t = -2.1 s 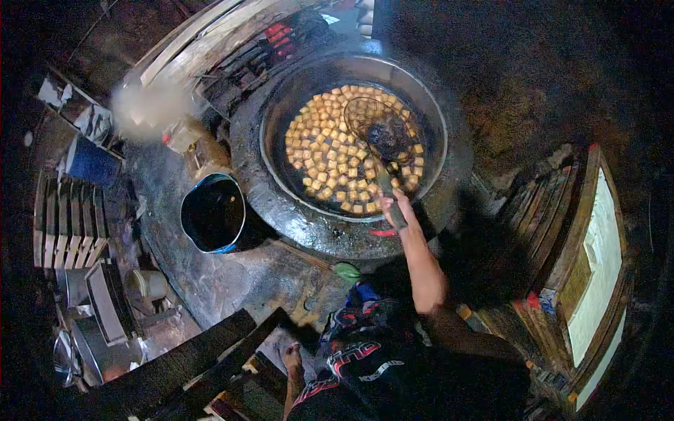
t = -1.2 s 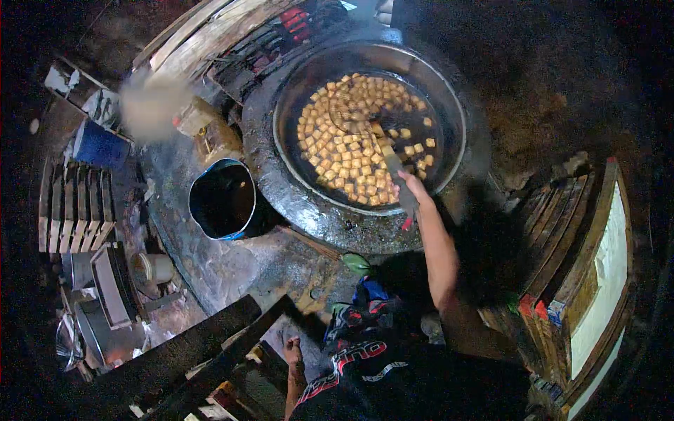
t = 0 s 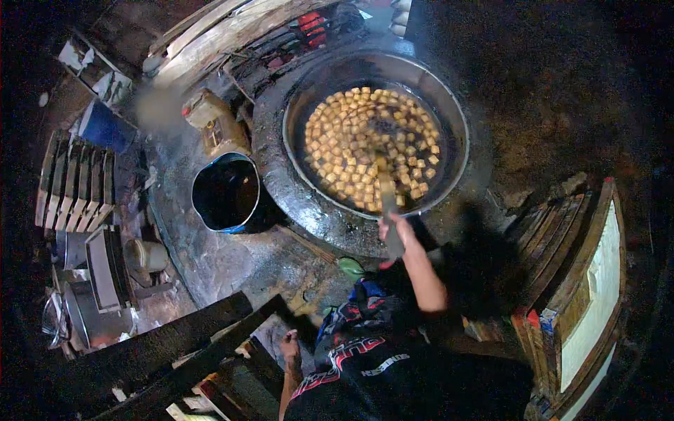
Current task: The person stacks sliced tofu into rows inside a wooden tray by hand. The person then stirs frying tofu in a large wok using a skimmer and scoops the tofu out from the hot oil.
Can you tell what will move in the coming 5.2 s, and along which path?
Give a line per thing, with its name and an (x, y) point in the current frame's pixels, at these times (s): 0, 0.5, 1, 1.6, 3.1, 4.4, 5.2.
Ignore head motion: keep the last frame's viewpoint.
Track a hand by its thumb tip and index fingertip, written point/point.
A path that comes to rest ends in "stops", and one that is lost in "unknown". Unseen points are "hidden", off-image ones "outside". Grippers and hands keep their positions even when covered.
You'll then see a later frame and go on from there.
long-handled wire skimmer: (383, 172) (369, 184) (364, 182) (380, 187) (403, 176) (370, 158) (411, 148)
batch of golden fried tofu cubes: (369, 145) (373, 147) (384, 151) (390, 146) (383, 145) (381, 146) (373, 149)
left hand: (295, 332)/(294, 333) (288, 326)/(287, 327) (291, 326)/(291, 326) (286, 318)/(287, 318) (294, 325)/(294, 324) (295, 329)/(295, 330) (296, 333)/(297, 334)
right hand: (390, 211)/(382, 218) (374, 240)/(373, 244) (366, 225)/(367, 228) (384, 244)/(383, 247) (404, 210)/(399, 212) (372, 202)/(372, 205) (407, 168)/(405, 171)

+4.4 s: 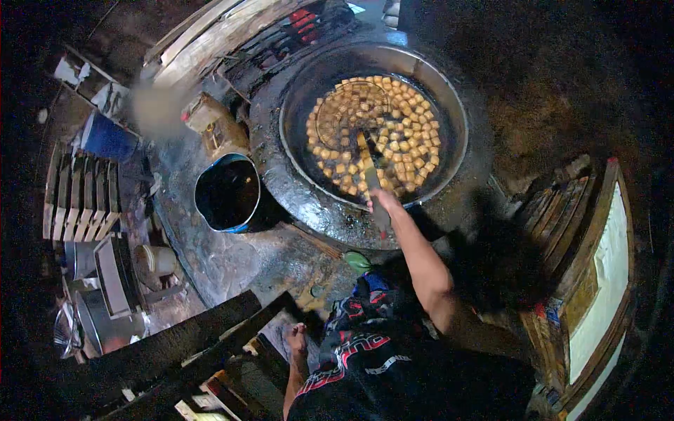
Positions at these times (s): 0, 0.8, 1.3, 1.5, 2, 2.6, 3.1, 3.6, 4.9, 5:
long-handled wire skimmer: (364, 149) (406, 137) (370, 161) (367, 155) (353, 175) (387, 180) (371, 189) (360, 171) (401, 189) (402, 189)
batch of golden fried tofu cubes: (375, 137) (368, 140) (379, 135) (381, 137) (379, 139) (361, 132) (364, 137) stops
right hand: (369, 193)/(369, 196) (403, 157)/(401, 161) (375, 194)/(373, 198) (367, 184)/(366, 188) (356, 214)/(357, 219) (384, 223)/(380, 228) (385, 252)/(383, 256) (374, 238)/(375, 237) (402, 240)/(395, 240) (406, 239)/(397, 242)

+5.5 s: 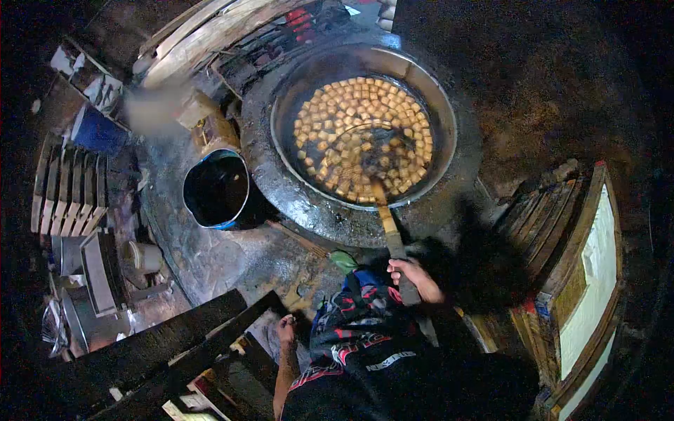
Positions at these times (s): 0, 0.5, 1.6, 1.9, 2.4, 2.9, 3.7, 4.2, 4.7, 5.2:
long-handled wire skimmer: (379, 195) (365, 197) (358, 139) (355, 142) (349, 159) (431, 123) (437, 125) (398, 150) (432, 141) (369, 179)
batch of golden fried tofu cubes: (362, 135) (362, 131) (357, 136) (357, 136) (374, 132) (363, 136) (343, 141) (332, 143) (328, 143) (324, 138)
left hand: (287, 315)/(287, 315) (288, 318)/(289, 318) (288, 337)/(287, 339) (286, 334)/(284, 335) (287, 313)/(286, 315) (289, 323)/(287, 324) (287, 310)/(288, 312) (299, 331)/(298, 333) (283, 319)/(283, 319) (304, 349)/(304, 350)
right hand: (392, 262)/(392, 267) (379, 251)/(381, 256) (360, 158)/(353, 163) (351, 167)/(350, 172) (355, 202)/(356, 208) (427, 162)/(432, 158) (444, 168)/(448, 167) (441, 209)/(440, 210) (446, 184)/(449, 190) (383, 203)/(380, 211)

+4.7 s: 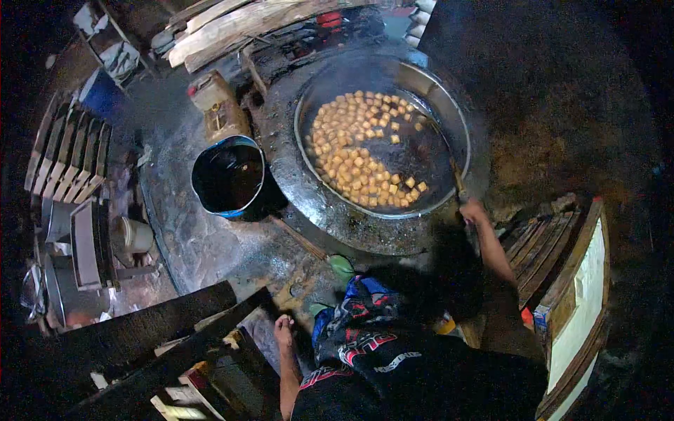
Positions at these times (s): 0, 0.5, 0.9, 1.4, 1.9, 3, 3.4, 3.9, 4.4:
long-handled wire skimmer: (451, 160) (391, 188) (377, 152) (384, 153) (443, 120) (422, 162) (450, 148) (434, 175) (393, 181)
batch of golden fried tofu cubes: (354, 147) (353, 141) (349, 126) (354, 150) (361, 144) (358, 153) (348, 158) (353, 148) (355, 138)
left hand: (286, 316)/(286, 316) (302, 348)/(302, 350) (291, 356)/(293, 357) (283, 328)/(283, 328) (282, 337)/(280, 341) (292, 340)/(293, 341) (286, 318)/(288, 318) (291, 358)/(294, 360) (287, 341)/(288, 343)
right hand: (458, 201)/(460, 208) (402, 212)/(397, 219) (379, 196)/(378, 197) (416, 223)/(420, 210) (440, 157)/(444, 156) (445, 210)/(447, 214) (475, 202)/(473, 202) (464, 206)/(467, 211) (430, 209)/(432, 214)

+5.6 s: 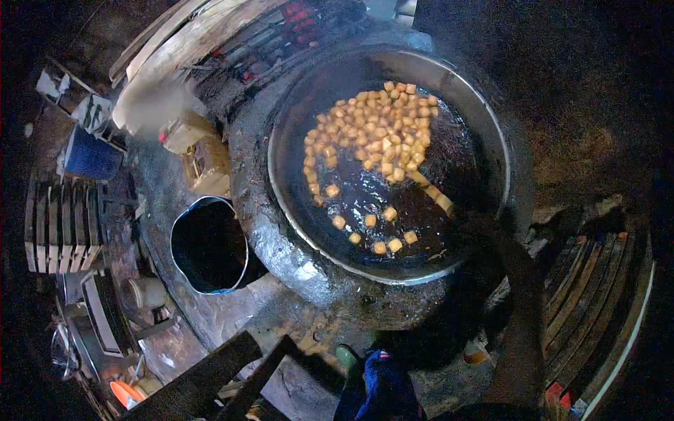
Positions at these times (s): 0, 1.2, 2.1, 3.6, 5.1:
long-handled wire skimmer: (417, 178) (386, 161) (430, 304) (466, 293) (445, 336)
batch of golden fried tofu cubes: (379, 131) (372, 116) (420, 243) (471, 191) (442, 277)
left hand: (281, 362)/(282, 361) (277, 326)/(273, 320) outside/(333, 418) (470, 350)/(471, 344) (454, 378)/(457, 374)
right hand: (450, 238)/(454, 238) (395, 201)/(397, 205) (436, 368)/(441, 356) (457, 373)/(456, 365) (441, 394)/(439, 389)

